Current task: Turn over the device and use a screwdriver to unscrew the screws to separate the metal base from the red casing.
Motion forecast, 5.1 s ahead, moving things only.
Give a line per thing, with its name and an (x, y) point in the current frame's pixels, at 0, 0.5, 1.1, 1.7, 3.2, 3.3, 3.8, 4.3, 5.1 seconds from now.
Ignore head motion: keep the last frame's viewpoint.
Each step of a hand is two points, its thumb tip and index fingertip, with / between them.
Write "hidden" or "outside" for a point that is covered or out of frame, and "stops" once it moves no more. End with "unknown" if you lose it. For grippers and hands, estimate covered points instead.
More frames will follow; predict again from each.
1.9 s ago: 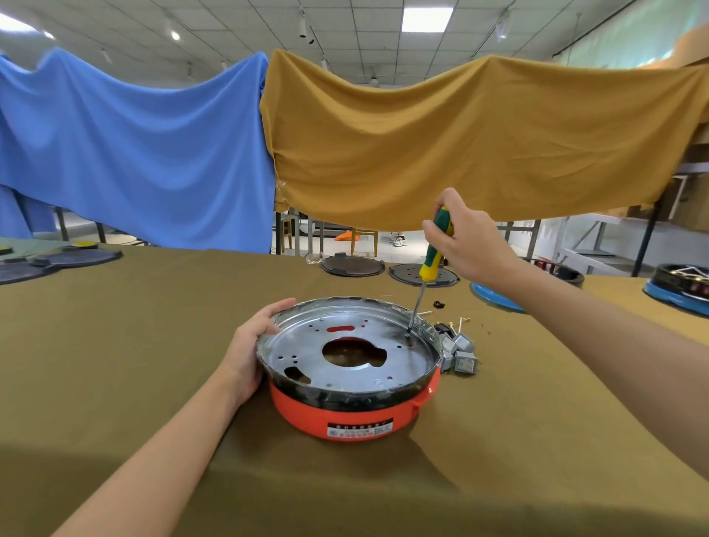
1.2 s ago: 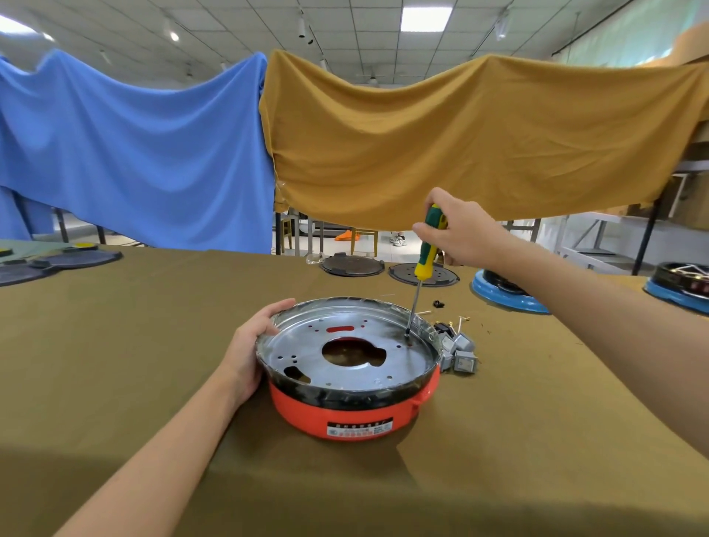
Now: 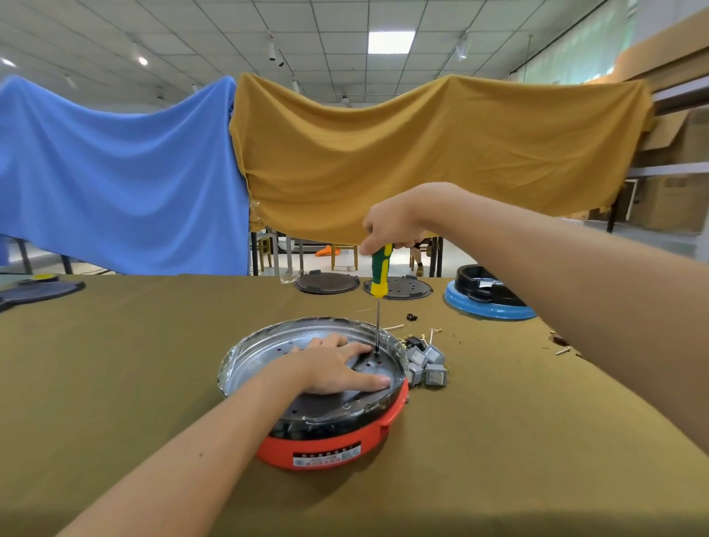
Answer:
right hand: (359, 248)/(385, 249) (353, 245)/(393, 246) (350, 244)/(379, 239) (349, 245)/(376, 247) (372, 249)/(368, 248) (372, 247)/(361, 250) (373, 249)/(367, 250) (378, 244)/(371, 246) (361, 235)/(380, 242)

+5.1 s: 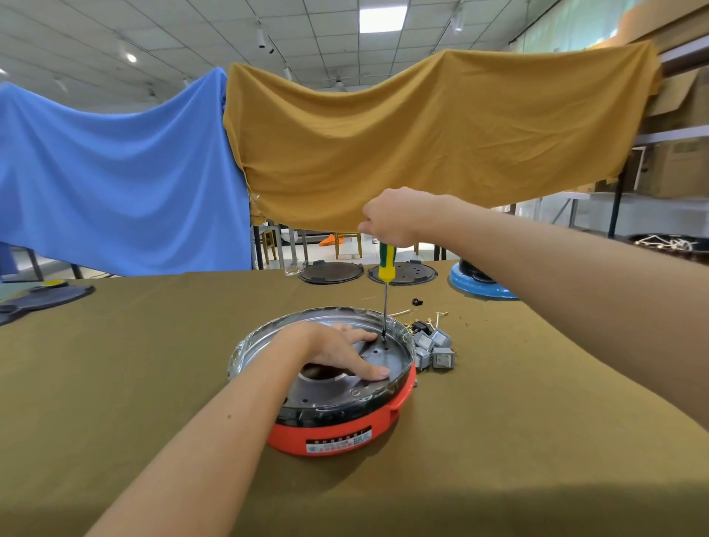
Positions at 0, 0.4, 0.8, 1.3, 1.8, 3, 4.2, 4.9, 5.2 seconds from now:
right hand: (360, 224)/(380, 229) (348, 224)/(390, 230) (352, 232)/(365, 236) (349, 242)/(367, 233) (345, 237)/(361, 237) (356, 226)/(388, 227) (369, 241)/(355, 233) (356, 231)/(392, 228) (381, 246)/(367, 238)

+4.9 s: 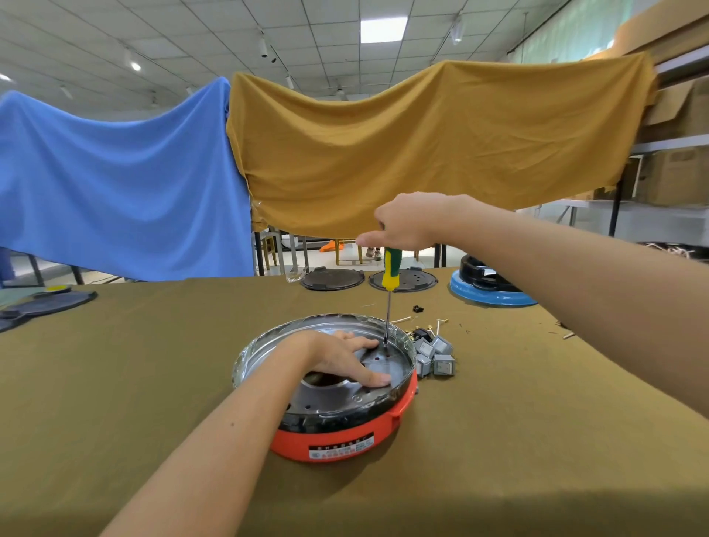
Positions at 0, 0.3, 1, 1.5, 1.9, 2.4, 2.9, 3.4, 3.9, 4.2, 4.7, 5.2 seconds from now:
green and yellow screwdriver: (391, 279) (385, 280) (390, 280) (390, 279) (390, 280) (389, 278) (393, 279) (392, 278) (388, 265) (401, 265) (413, 277) (418, 314)
small metal screw: (385, 343) (384, 343) (386, 343) (386, 344) (386, 343) (385, 342) (387, 345) (387, 342) (382, 328) (380, 327) (358, 322) (348, 327)
left hand: (389, 383)/(377, 338) (389, 383)/(377, 338) (388, 382)/(378, 338) (385, 353)/(378, 338) (382, 343)/(381, 339) (391, 338)/(382, 343) (373, 349)/(380, 341) (386, 342)/(384, 342) (384, 327)/(376, 334) (378, 329)/(374, 331) (355, 325)/(354, 325) (341, 324)/(342, 330)
right hand: (359, 240)/(393, 237) (383, 255)/(370, 247) (359, 239)/(392, 241) (368, 242)/(390, 240) (366, 245)/(381, 241) (376, 250)/(373, 240) (379, 249)/(379, 237) (390, 253)/(371, 239) (386, 238)/(369, 221) (392, 229)/(397, 215) (429, 249)/(435, 241) (445, 303)/(448, 296)

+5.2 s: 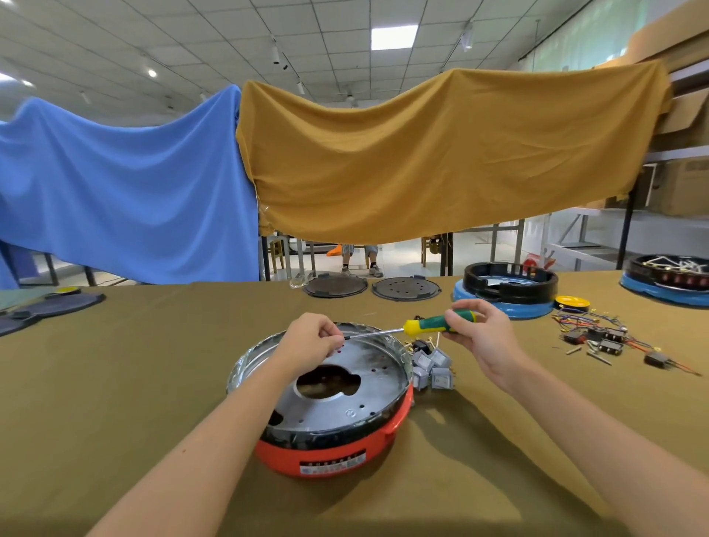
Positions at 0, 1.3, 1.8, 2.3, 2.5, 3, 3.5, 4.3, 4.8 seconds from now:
green and yellow screwdriver: (417, 327) (425, 314) (447, 311) (450, 357) (456, 363) (461, 350) (428, 349) (425, 327) (420, 325)
round red casing with metal base: (322, 399) (322, 399) (322, 399) (321, 398) (320, 398) (324, 397) (323, 395) (316, 379) (323, 392)
small metal screw: (346, 338) (388, 332) hidden hidden hidden (445, 393) stops
left hand: (339, 335)/(340, 341) (379, 331)/(385, 335) (383, 344)/(383, 343) (379, 380)/(371, 353) (378, 381)/(373, 353) (323, 353)/(318, 319) (250, 348)/(266, 346) (242, 365)/(256, 361) (253, 366)/(249, 366)
right hand: (444, 317)/(447, 309) (394, 335)/(398, 325) (423, 321)/(424, 328) (438, 368)/(441, 371) (442, 376)/(451, 379) (453, 364)/(447, 365) (393, 359)/(405, 370) (390, 342)/(404, 346) (400, 342)/(411, 340)

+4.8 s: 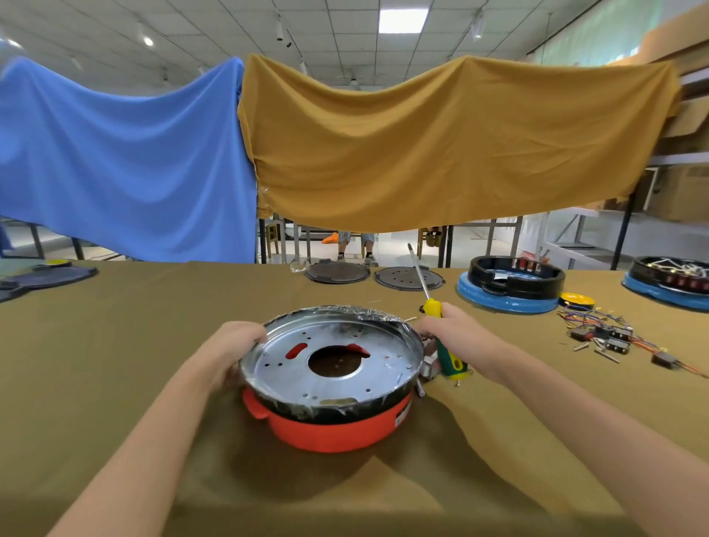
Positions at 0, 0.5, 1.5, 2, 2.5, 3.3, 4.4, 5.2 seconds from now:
green and yellow screwdriver: (434, 313) (430, 310) (421, 288) (421, 279) (419, 279) (414, 279) (402, 276) (403, 276)
round red casing with metal base: (332, 378) (329, 362) (330, 369) stops
left hand: (259, 348)/(256, 348) (246, 344)/(254, 340) (261, 348)/(278, 315) stops
right hand: (413, 330)/(424, 328) (406, 330)/(417, 326) (427, 249)/(441, 244) (416, 234)/(425, 231) (412, 235)/(423, 232) (400, 239)/(411, 232) (385, 237)/(397, 238) (410, 247)/(390, 243)

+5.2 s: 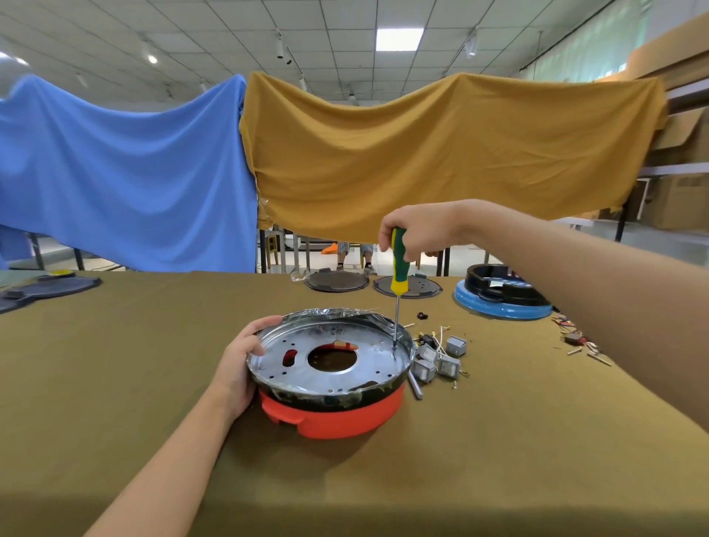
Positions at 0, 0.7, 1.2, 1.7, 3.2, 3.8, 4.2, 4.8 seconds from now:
right hand: (406, 255)/(388, 251) (371, 250)/(397, 242) (375, 260)/(382, 248) (396, 250)/(381, 251) (384, 247)/(387, 243) (384, 250)/(375, 244) (376, 242)/(401, 239) (382, 246)/(378, 236)

